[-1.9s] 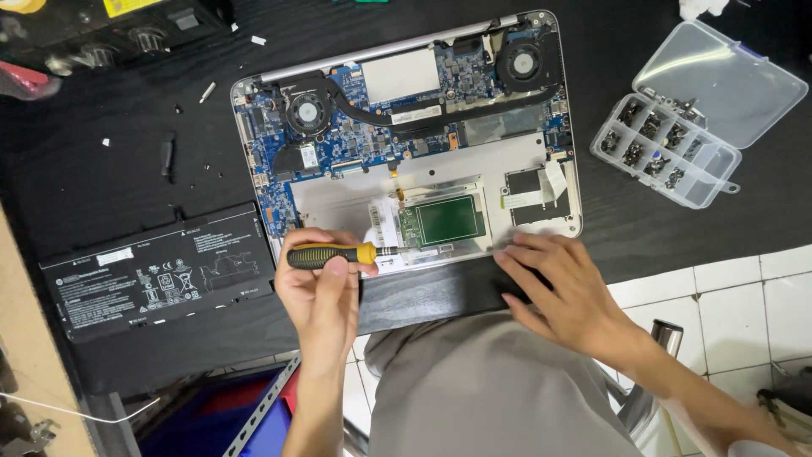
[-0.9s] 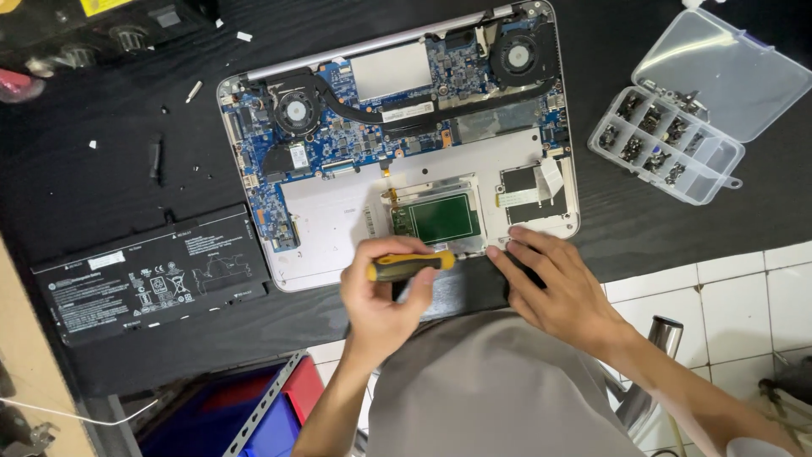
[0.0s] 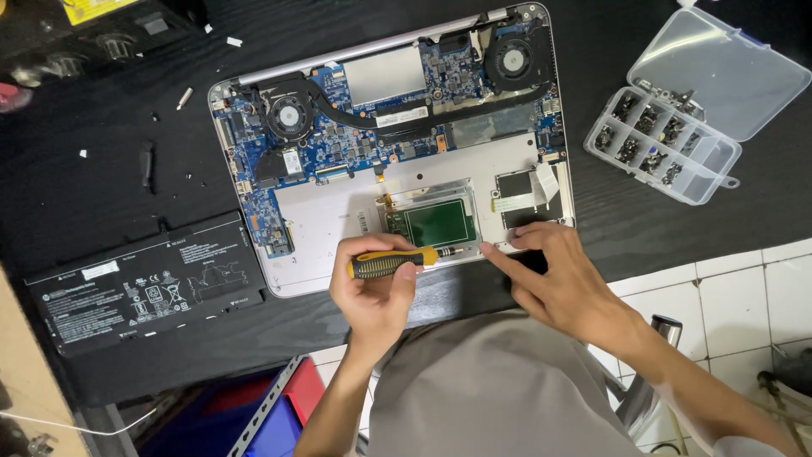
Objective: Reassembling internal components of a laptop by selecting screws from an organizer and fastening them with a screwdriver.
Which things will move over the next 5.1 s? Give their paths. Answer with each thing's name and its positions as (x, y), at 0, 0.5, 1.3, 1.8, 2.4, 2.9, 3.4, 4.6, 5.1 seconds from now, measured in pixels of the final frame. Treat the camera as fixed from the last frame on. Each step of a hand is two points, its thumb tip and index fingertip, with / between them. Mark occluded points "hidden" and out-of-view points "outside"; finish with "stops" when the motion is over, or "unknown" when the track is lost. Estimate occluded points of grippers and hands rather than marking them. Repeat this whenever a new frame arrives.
yellow and black screwdriver: (400, 260) (401, 260) (402, 258) (402, 258) (403, 258) (403, 259) (419, 266) (442, 280) (442, 283)
left hand: (410, 258)/(388, 249) (413, 256)/(390, 248) (411, 255)/(389, 248) (411, 254)/(389, 248) (413, 255)/(391, 248) (412, 255)/(392, 248) (432, 258)/(410, 256) (457, 272)/(441, 271) (458, 273)/(442, 273)
right hand: (516, 270)/(490, 250) (514, 254)/(476, 243) (521, 252)/(488, 248) (520, 253)/(488, 247) (522, 261)/(493, 260) (524, 253)/(494, 257) (526, 254)/(493, 255) (516, 255)/(496, 247) (485, 246)/(488, 255)

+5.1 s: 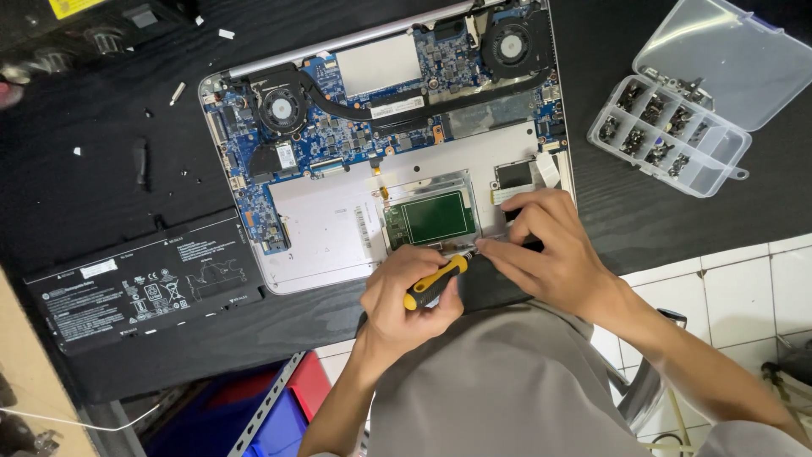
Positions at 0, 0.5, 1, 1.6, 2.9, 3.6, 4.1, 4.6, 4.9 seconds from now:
yellow and black screwdriver: (439, 281) (445, 285) (431, 278) (312, 228) (313, 218) (307, 219) (342, 178) (359, 182) (355, 177)
left hand: (455, 270)/(439, 270) (460, 276)/(446, 277) (448, 270)/(431, 267) (313, 228)/(297, 222) (334, 217)/(296, 203) (332, 217)/(293, 206) (374, 179)/(360, 168) (383, 182)/(368, 170) (382, 179)/(368, 167)
right hand: (484, 242)/(487, 251) (483, 241)/(487, 249) (482, 245)/(488, 239) (465, 223)/(452, 187) (440, 221)/(429, 183) stops

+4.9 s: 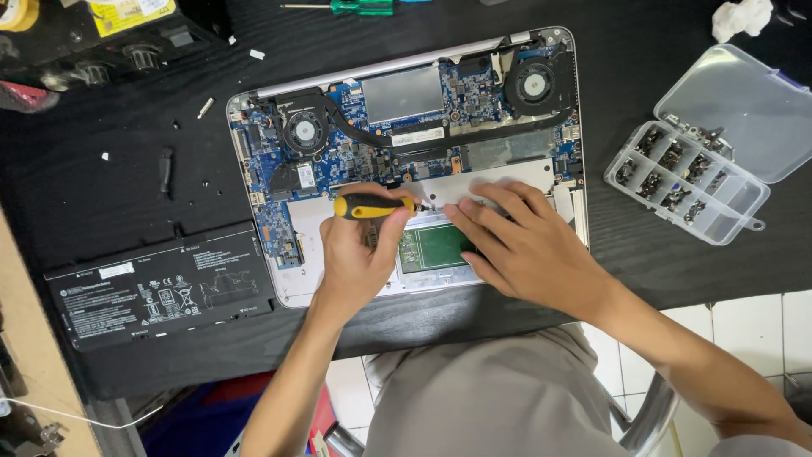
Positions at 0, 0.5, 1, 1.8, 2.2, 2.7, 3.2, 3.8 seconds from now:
yellow and black screwdriver: (378, 206) (373, 207) (354, 210) (370, 363) (374, 401) (377, 408) (354, 365) (377, 192)
tiny screw: hidden hidden hidden (469, 298) (479, 324) (473, 331) (451, 271) (431, 220)
left hand: (404, 209)/(391, 197) (403, 207)/(389, 195) (381, 210)/(368, 201) (410, 347)/(375, 337) (422, 389)/(385, 378) (436, 386)/(391, 381) (405, 341)/(362, 334) (410, 208)/(398, 193)
right hand: (459, 254)/(449, 215) (463, 249)/(450, 215) (434, 226)/(428, 210) (479, 296)/(460, 288) (487, 329)/(465, 324) (484, 325)/(464, 314) (496, 299)/(478, 260) (462, 258)/(449, 219)

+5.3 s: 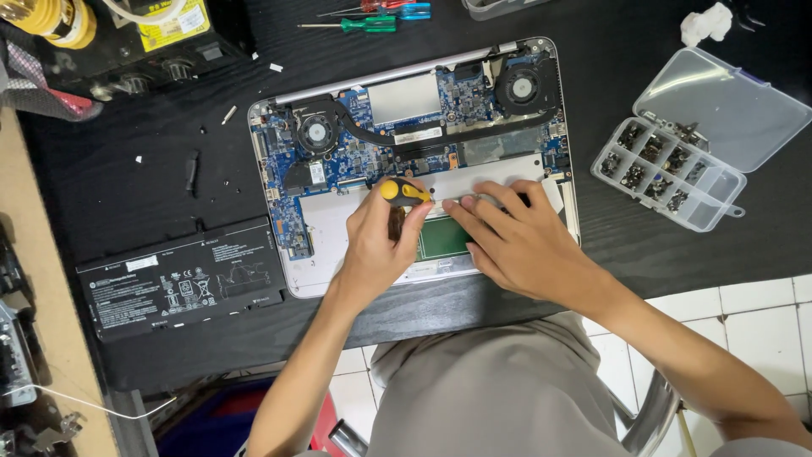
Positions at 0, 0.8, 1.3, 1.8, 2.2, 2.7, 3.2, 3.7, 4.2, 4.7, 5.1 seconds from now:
yellow and black screwdriver: (406, 192) (401, 189) (396, 184) (396, 189) (392, 191) (394, 193) (386, 193) (384, 196) (374, 195) stops
left hand: (429, 203)/(417, 192) (423, 201)/(412, 191) (420, 196)/(412, 186) (420, 199)/(411, 187) (419, 200)/(408, 188) (420, 203)/(407, 190) (415, 201)/(405, 191) (417, 200)/(405, 191) (406, 199)/(394, 190) (407, 204)/(394, 193) (403, 207)/(390, 194)
right hand: (463, 242)/(449, 210) (463, 241)/(448, 209) (464, 241)/(448, 208) (463, 240)/(447, 207) (464, 241)/(447, 207) (464, 240)/(447, 207) (461, 229)/(448, 202) (439, 205)/(438, 203) (439, 201)/(443, 209) (439, 194)/(443, 205) (435, 193)/(442, 202)

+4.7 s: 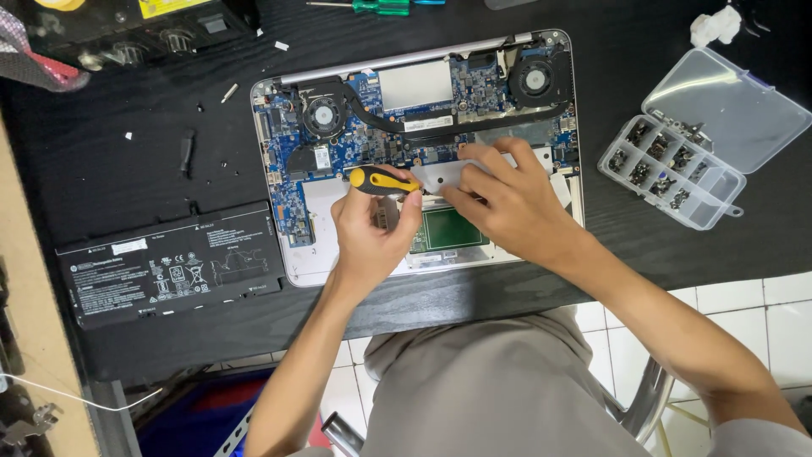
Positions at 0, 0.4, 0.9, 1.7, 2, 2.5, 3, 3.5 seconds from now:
yellow and black screwdriver: (387, 182) (385, 185) (384, 186) (451, 297) (455, 315) (449, 334) (394, 277) (386, 284)
tiny screw: hidden hidden hidden hidden (493, 264) (483, 260) (493, 251) (502, 241)
left hand: (417, 192)/(404, 179) (413, 195)/(400, 180) (412, 196)/(397, 184) (478, 257)/(491, 257) (481, 262)/(488, 270) (469, 264)/(478, 270) (453, 279)/(441, 233) (429, 274)/(442, 244)
right hand: (447, 184)/(451, 194) (444, 182)/(451, 191) (442, 188)/(456, 196) (480, 266)/(483, 267) (483, 272)/(482, 269) (481, 268)/(481, 266) (498, 243)/(495, 248) (512, 237)/(504, 246)

